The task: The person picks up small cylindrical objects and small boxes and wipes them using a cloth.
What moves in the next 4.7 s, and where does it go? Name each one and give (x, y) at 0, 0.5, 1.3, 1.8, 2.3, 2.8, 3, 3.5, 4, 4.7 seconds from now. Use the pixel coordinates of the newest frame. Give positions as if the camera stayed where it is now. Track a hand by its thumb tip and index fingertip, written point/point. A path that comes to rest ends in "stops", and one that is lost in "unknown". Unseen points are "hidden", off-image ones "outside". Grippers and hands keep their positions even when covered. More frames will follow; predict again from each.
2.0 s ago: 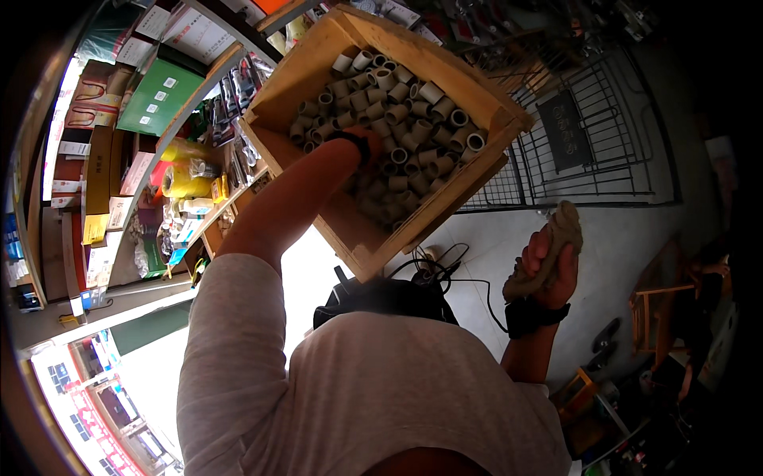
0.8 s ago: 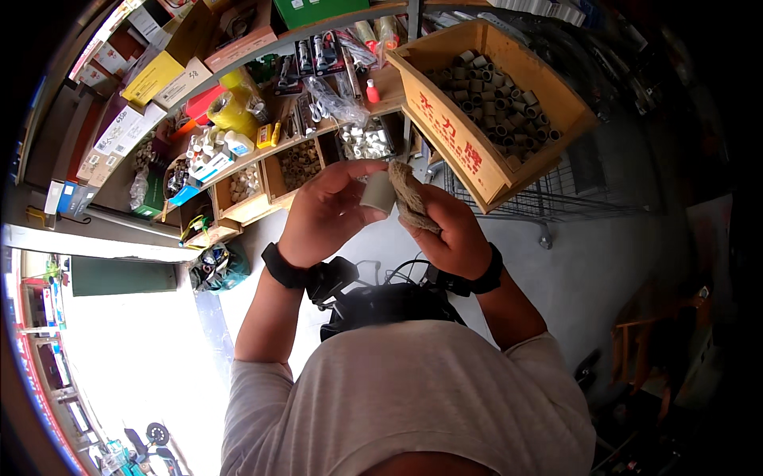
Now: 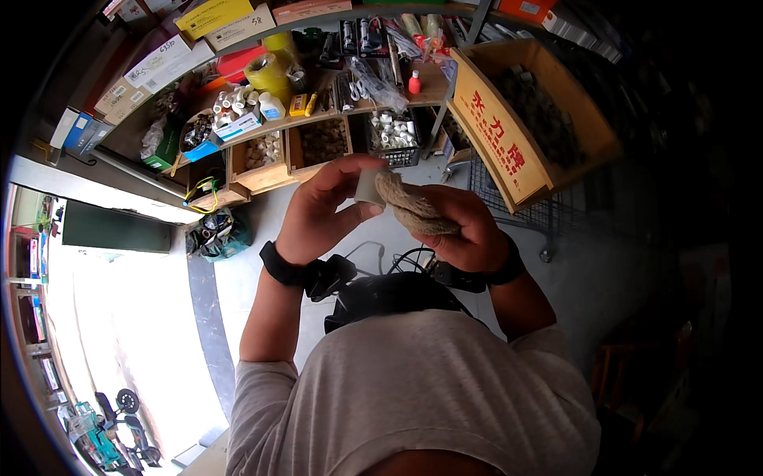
brown cloth rag: (411, 207) (428, 212) (507, 253) (527, 265) (540, 258) (556, 234) (541, 241) (530, 254) (526, 262) (535, 241)
short grey plastic pipe coupling: (370, 186) (390, 186) (491, 205) (509, 225) (508, 226) (529, 229) (525, 225) (512, 220) (505, 220) (514, 234)
left hand: (379, 211)/(376, 161) (397, 215)/(397, 152) (489, 232)/(498, 177) (504, 252)/(520, 202) (504, 251)/(524, 201) (529, 256)/(541, 195) (527, 248)/(538, 197) (516, 244)/(524, 196) (506, 248)/(517, 189) (517, 259)/(524, 203)
right hand: (415, 234)/(396, 189) (430, 241)/(416, 200) (507, 276)/(503, 241) (527, 280)/(530, 250) (535, 277)/(538, 252) (546, 261)/(547, 228) (537, 259)/(537, 229) (530, 268)/(526, 237) (527, 273)/(521, 245) (529, 260)/(529, 228)

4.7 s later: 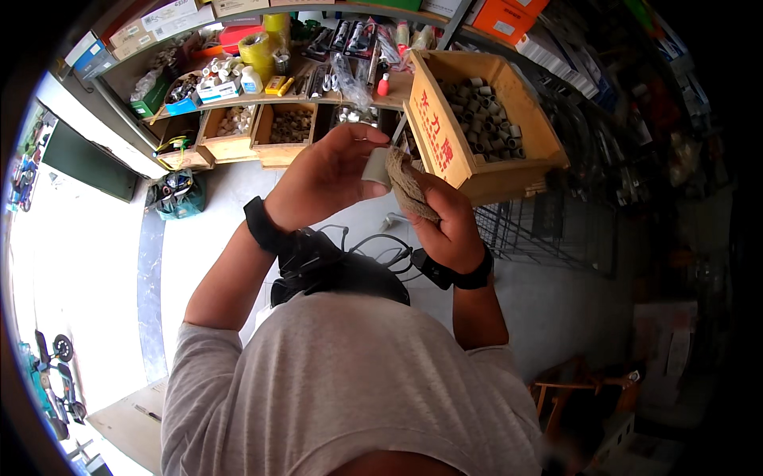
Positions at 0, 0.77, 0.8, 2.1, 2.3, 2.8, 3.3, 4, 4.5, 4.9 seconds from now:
brown cloth rag: (409, 187) (412, 184) (411, 184) (418, 202) (422, 223) (410, 214) (409, 223) (413, 195) (434, 207) (457, 213)
short grey plastic pipe coupling: (378, 168) (384, 176) (384, 175) (393, 169) (408, 190) (400, 174) (384, 177) (382, 169) (427, 171) (444, 177)
left hand: (380, 195)/(392, 140) (389, 201)/(392, 156) (391, 199)/(393, 154) (378, 185)/(396, 154) (390, 196)/(422, 181) (394, 193)/(405, 150) (388, 226)/(411, 169) (386, 199)/(410, 148) (421, 184)/(425, 139) (441, 195)/(451, 154)
right hand: (404, 209)/(400, 169) (410, 208)/(406, 169) (409, 207)/(404, 169) (409, 215)/(400, 191) (416, 227)/(401, 211) (397, 214)/(400, 201) (386, 228)/(379, 202) (408, 210)/(399, 182) (433, 211)/(428, 189) (446, 218)/(439, 199)

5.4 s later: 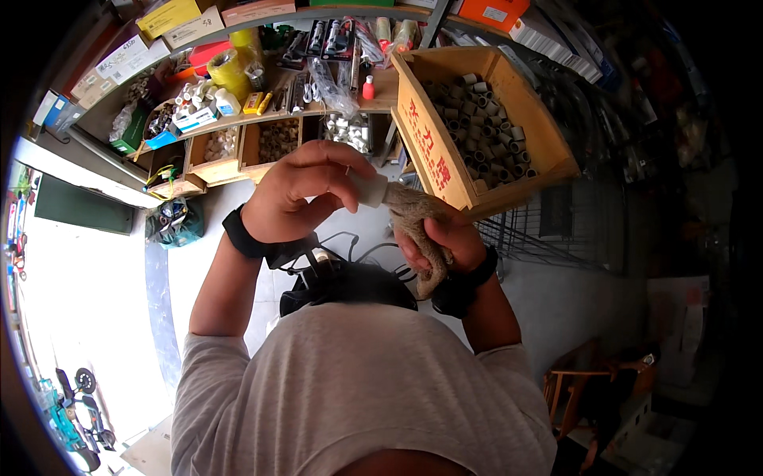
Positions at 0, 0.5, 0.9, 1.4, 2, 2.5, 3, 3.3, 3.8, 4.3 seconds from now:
brown cloth rag: (417, 226) (436, 157) (480, 199) (536, 230) (571, 248) (568, 268) (561, 251) (547, 226) (404, 205) (269, 234)
short grey plastic pipe coupling: (367, 188) (243, 154) hidden hidden hidden hidden hidden hidden hidden hidden
short grey plastic pipe coupling: hidden hidden hidden hidden hidden hidden (512, 156) (506, 145) (380, 185) (234, 226)
left hand: (342, 200)/(350, 205) (242, 153)/(242, 148) (251, 135)/(243, 124) (312, 113)/(316, 102) (501, 140)/(511, 135) (477, 175)/(489, 182) (507, 164)/(516, 149) (501, 159)/(508, 136) (376, 205)/(398, 162) (241, 247)/(237, 199)
right hand: (432, 216)/(392, 207) (469, 146)/(431, 146) (516, 187)/(491, 166) (559, 224)/(547, 203) (584, 245)/(577, 234) (581, 264)/(574, 257) (575, 245)/(565, 237) (562, 223)/(543, 213) (398, 222)/(397, 205) (269, 254)/(259, 235)

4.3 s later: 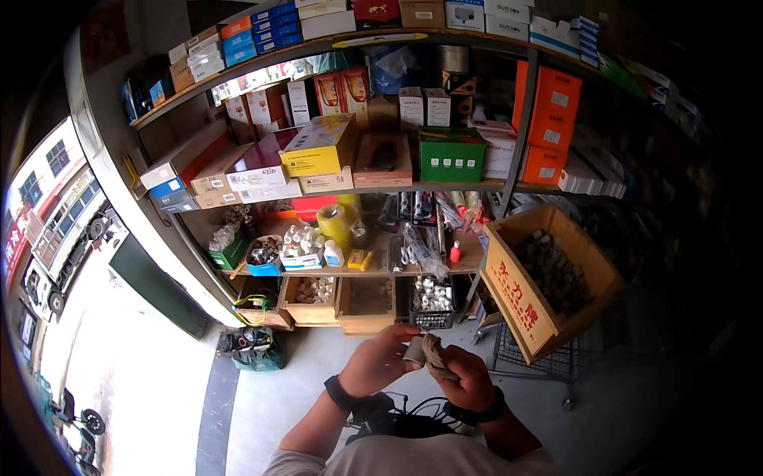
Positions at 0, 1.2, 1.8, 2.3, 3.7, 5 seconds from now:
brown cloth rag: (438, 359) (504, 457) (417, 440) (324, 421) (470, 331) (456, 330)
short grey plastic pipe coupling: (416, 351) (476, 454) (392, 435) (300, 400) (453, 316) (434, 327)
left hand: (420, 366)/(420, 332) (480, 464)/(493, 431) (401, 450)/(396, 423) (306, 416)/(300, 382) (460, 332)/(464, 299) (436, 340)/(442, 306)
right hand: (434, 374)/(431, 359) (497, 470)/(496, 455) (420, 451)/(410, 442) (327, 434)/(310, 418) (473, 345)/(469, 333) (454, 346)/(450, 331)

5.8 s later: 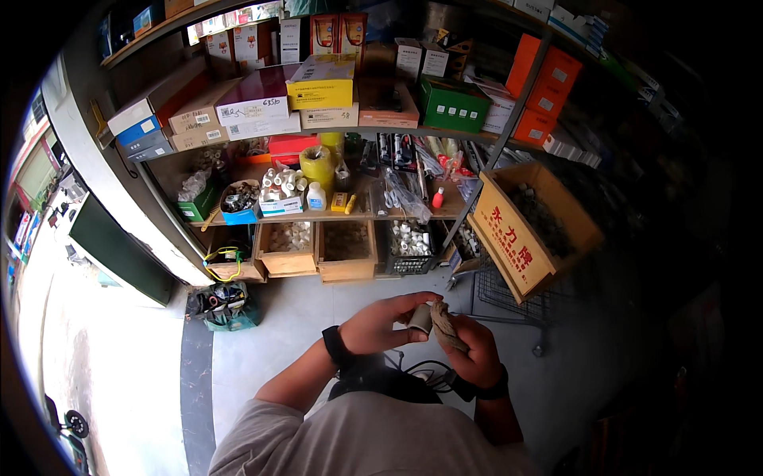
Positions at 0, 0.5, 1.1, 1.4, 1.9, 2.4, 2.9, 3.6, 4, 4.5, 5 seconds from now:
brown cloth rag: (446, 327) (453, 357) (496, 410) (483, 414) (459, 388) (412, 301) (418, 300) (473, 221) (456, 213) (455, 209) (475, 197)
short grey plastic pipe coupling: (421, 319) (430, 343) (477, 390) (470, 400) (434, 368) (374, 302) (387, 270) (461, 200) (449, 194) (442, 193) (363, 217)
left hand: (423, 338)/(436, 305) (435, 364)/(446, 322) (473, 407)/(487, 378) (468, 416)/(480, 386) (437, 391)/(442, 350) (374, 320)/(379, 279) (363, 274)/(392, 260) (457, 215)/(465, 192) (447, 206)/(458, 174) (440, 202)/(441, 183) (360, 225)/(361, 214)
right hand: (443, 342)/(440, 323) (453, 370)/(447, 352) (494, 422)/(494, 405) (485, 425)/(483, 411) (461, 398)/(456, 383) (412, 320)/(406, 295) (403, 290)/(397, 293) (474, 219)/(459, 218) (458, 220)/(452, 210) (456, 215)/(454, 205) (479, 197)/(466, 197)

